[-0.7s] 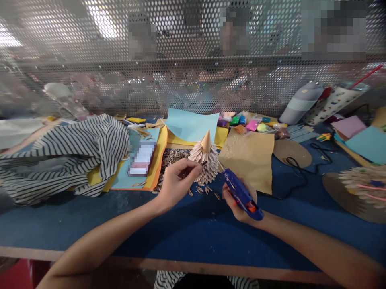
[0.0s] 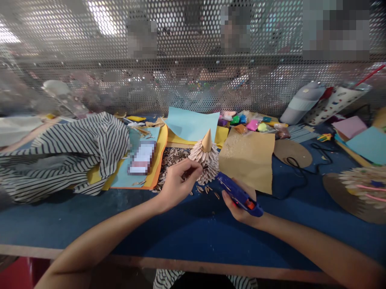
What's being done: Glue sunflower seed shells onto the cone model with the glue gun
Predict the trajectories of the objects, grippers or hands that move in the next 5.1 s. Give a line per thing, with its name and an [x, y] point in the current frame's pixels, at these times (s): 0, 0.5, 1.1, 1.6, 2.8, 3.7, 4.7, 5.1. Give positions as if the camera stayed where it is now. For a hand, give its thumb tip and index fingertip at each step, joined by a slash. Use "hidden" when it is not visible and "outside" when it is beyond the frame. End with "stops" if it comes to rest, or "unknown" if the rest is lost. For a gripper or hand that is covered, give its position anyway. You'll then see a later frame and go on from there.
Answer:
blue glue gun: [237, 193] [236, 193] [234, 192] [236, 193] [235, 186] [236, 184] stops
sunflower seed shell: [203, 169] [202, 168] [201, 165] [202, 167] [196, 154] hidden hidden hidden
left hand: [200, 168]/[201, 174] [200, 168]/[200, 174] [199, 167]/[199, 172] [199, 167]/[199, 173] [194, 158]/[199, 160] [201, 156]/[199, 158] [199, 158]/[208, 155] [197, 155]/[195, 141]
right hand: [224, 189]/[231, 198] [222, 190]/[228, 197] [222, 190]/[228, 198] [222, 190]/[227, 196] [222, 184]/[224, 187] [222, 184]/[223, 186] [222, 184]/[224, 189] [222, 183]/[222, 188]

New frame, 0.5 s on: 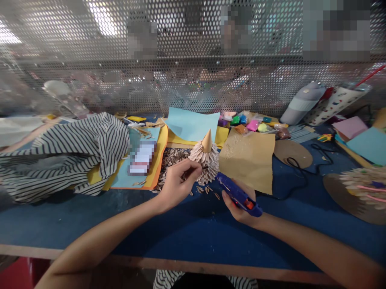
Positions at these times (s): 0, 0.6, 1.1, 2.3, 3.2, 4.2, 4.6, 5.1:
blue glue gun: [236, 193] [235, 192] [236, 194] [235, 187] [237, 185] [237, 185] [239, 184] [237, 169]
sunflower seed shell: [203, 169] [201, 166] [202, 167] [197, 155] hidden hidden hidden hidden
left hand: [200, 168]/[201, 175] [199, 167]/[199, 173] [200, 167]/[199, 174] [194, 159]/[199, 160] [201, 156]/[199, 159] [199, 159]/[208, 155] [197, 155]/[195, 141] [206, 161]/[200, 144]
right hand: [222, 190]/[228, 197] [222, 191]/[229, 199] [222, 190]/[227, 197] [223, 185]/[224, 187] [223, 184]/[223, 187] [223, 184]/[225, 189] [222, 183]/[222, 188] [219, 175]/[223, 166]

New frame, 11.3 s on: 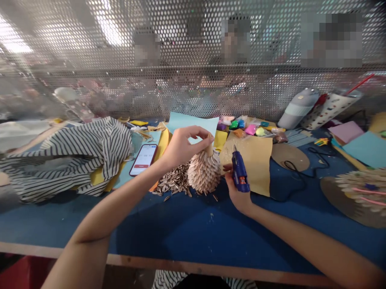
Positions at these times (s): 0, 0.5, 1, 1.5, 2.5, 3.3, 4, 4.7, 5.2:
shell-covered paper cone: [204, 168] [200, 156] [200, 158] [200, 159] [200, 159] [200, 160] [203, 158] [204, 161] [204, 162]
left hand: [212, 137]/[211, 141] [209, 128]/[204, 131] [206, 134]/[205, 134] [206, 147]/[205, 133] [206, 149]/[204, 135] [206, 135]/[205, 132] [210, 131]/[208, 135] [211, 135]/[209, 145] [208, 137]/[212, 132]
right hand: [224, 172]/[225, 169] [230, 164]/[230, 165] [228, 165]/[227, 168] stops

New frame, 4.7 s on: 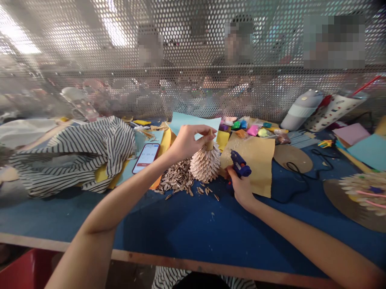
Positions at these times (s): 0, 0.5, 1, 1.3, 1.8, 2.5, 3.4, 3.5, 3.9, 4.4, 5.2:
left hand: [213, 135]/[211, 145] [210, 137]/[214, 132] [170, 155]/[174, 154] [174, 165]/[181, 164] [177, 170]/[182, 170] [180, 168]/[183, 166] [177, 167]/[182, 167] [176, 166]/[181, 166] [175, 168]/[183, 167] [177, 172]/[187, 169] [179, 166]/[182, 165]

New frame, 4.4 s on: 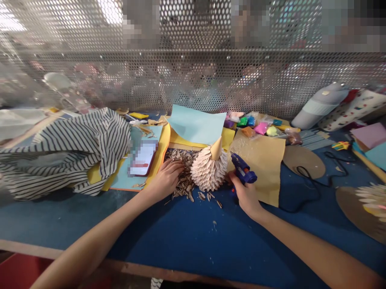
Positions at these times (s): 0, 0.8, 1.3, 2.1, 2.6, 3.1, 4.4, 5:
blue glue gun: [242, 169] [246, 174] [249, 177] [242, 200] [243, 199] [241, 199] [242, 197] [250, 177]
sunflower seed shell: hidden hidden [215, 183] [202, 173] [204, 176] [205, 177] [203, 176] [207, 168]
left hand: [177, 174]/[187, 170] [179, 169]/[182, 168] [210, 183]/[214, 185] [199, 176]/[200, 178] [203, 177]/[200, 182] [203, 178]/[200, 182] [201, 177]/[199, 180] [204, 171]/[204, 176]
right hand: [229, 172]/[229, 173] [230, 176]/[231, 181] [233, 179]/[232, 183] [228, 196]/[229, 201] [228, 196]/[232, 204] [226, 196]/[235, 207] [226, 196]/[231, 203] [231, 179]/[236, 177]

